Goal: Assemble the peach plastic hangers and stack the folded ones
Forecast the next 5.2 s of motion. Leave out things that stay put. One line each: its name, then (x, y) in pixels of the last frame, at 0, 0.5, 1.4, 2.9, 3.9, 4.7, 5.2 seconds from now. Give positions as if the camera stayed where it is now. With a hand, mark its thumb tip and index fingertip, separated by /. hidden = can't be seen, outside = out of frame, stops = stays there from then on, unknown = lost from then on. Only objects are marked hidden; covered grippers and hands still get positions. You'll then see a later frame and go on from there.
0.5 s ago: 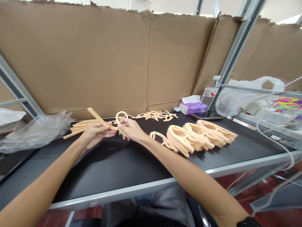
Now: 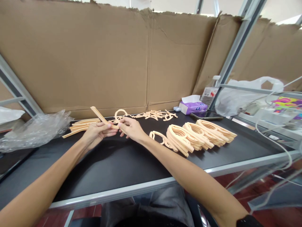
peach plastic folding hanger: (116, 125) (117, 122) (113, 117) (117, 130) stops
left hand: (113, 126)/(114, 124) (115, 122)/(115, 122) (102, 116)/(104, 116) (132, 150)/(137, 150) (104, 159)/(108, 157) stops
right hand: (119, 125)/(119, 126) (120, 121)/(118, 121) (120, 126)/(116, 126) (130, 126)/(129, 128) (113, 155)/(115, 154) (163, 120)/(162, 120) (165, 116)/(163, 115)

